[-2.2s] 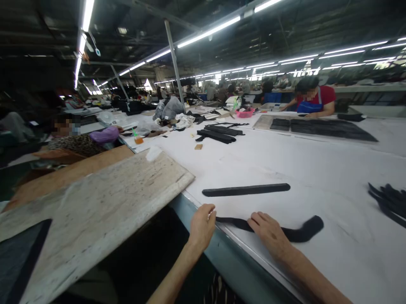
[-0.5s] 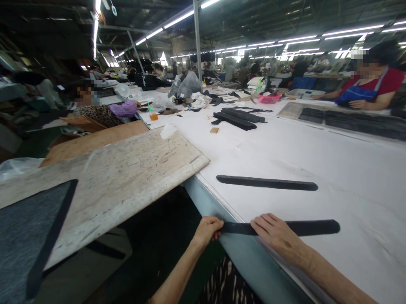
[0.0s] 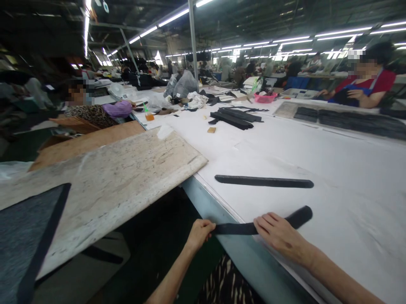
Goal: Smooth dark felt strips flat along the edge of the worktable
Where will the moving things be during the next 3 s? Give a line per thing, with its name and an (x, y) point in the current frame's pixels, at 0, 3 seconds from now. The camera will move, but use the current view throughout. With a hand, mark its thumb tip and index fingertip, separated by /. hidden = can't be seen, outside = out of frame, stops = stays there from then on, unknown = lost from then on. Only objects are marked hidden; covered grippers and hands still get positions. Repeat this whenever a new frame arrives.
dark felt strip: (257, 228) (231, 221)
right hand: (265, 227)/(254, 227) (251, 224)/(253, 228)

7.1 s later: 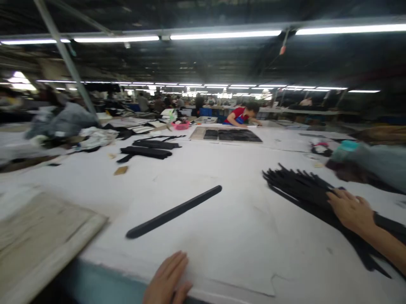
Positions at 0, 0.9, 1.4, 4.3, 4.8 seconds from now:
dark felt strip: hidden hidden hidden (266, 176) (215, 230)
left hand: (187, 285)/(189, 261) (209, 291)/(197, 250) (149, 270)/(155, 271) (129, 244)/(144, 225) (158, 233)/(174, 245)

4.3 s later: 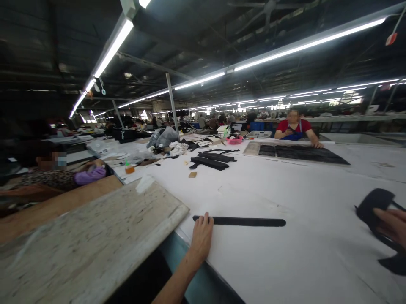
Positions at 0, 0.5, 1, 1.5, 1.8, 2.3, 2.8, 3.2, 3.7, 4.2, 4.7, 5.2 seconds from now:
dark felt strip: (376, 211) (287, 255) (285, 258) (281, 261) (282, 260) (283, 260) (281, 260) (281, 263) (275, 267) (271, 267) (258, 275) (249, 282)
left hand: (203, 231)/(212, 220) (228, 231)/(239, 249) (230, 267)/(239, 252) (222, 258)/(230, 259) (224, 257)/(229, 263) (225, 274)/(229, 273) (224, 273)/(230, 269) (210, 274)/(221, 269) (203, 256)/(207, 266) (211, 272)/(210, 284) (200, 286)/(197, 301) (193, 295)/outside
right hand: (361, 215)/(365, 217) (265, 268)/(259, 275) (258, 264)/(256, 266) (245, 255)/(242, 261) (247, 256)/(242, 262) (250, 264)/(245, 268) (250, 266)/(240, 264) (252, 267)/(240, 264) (245, 271)/(234, 270) (244, 269)/(236, 270) (256, 275)/(244, 276) (260, 275)/(247, 276)

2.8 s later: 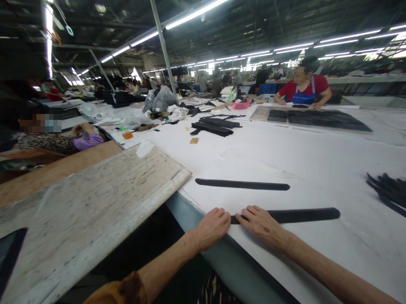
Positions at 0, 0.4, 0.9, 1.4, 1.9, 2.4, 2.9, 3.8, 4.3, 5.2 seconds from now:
dark felt strip: (279, 216) (279, 219) (273, 222) (268, 222) (255, 227) (246, 231) (228, 237) (222, 238) (212, 243) (205, 248)
left hand: (224, 225)/(229, 221) (211, 226)/(221, 222) (204, 213)/(208, 219) (212, 224)/(210, 232) (202, 233)/(199, 242) (196, 238)/(193, 249) (183, 241)/(186, 240) (218, 237)/(216, 244) (203, 244)/(201, 253) (195, 251)/(191, 261)
right hand: (248, 220)/(239, 218) (250, 221)/(239, 218) (243, 224)/(233, 222) (242, 222)/(234, 223) (253, 227)/(242, 227) (257, 227)/(244, 228) (235, 232)/(232, 237) (253, 225)/(245, 227) (244, 228)/(238, 231) (257, 225)/(247, 226)

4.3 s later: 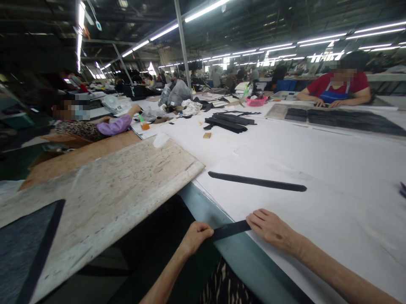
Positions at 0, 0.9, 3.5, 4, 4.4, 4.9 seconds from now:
dark felt strip: (257, 182) (257, 182) (257, 182) (257, 182) (254, 172) (254, 179)
left hand: (213, 232)/(210, 240) (206, 237)/(202, 245) unknown
right hand: (255, 222)/(248, 224) (268, 220)/(257, 221) outside outside/(387, 202) (243, 185)/(246, 182) (253, 183)/(246, 181)

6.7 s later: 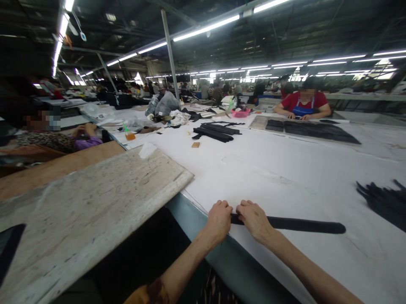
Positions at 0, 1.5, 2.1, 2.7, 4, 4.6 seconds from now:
dark felt strip: (282, 223) (283, 220) (280, 221) (270, 224) (244, 227) (229, 229)
left hand: (227, 215)/(231, 217) (228, 226)/(233, 221) (223, 229)/(227, 223) (206, 217)/(210, 224) (202, 229)/(198, 240) (192, 236)/(188, 246)
right hand: (244, 214)/(240, 218) (246, 221)/(240, 220) (246, 220)/(240, 219) (242, 223)/(233, 222) (237, 226)/(231, 226) (236, 225)/(232, 227)

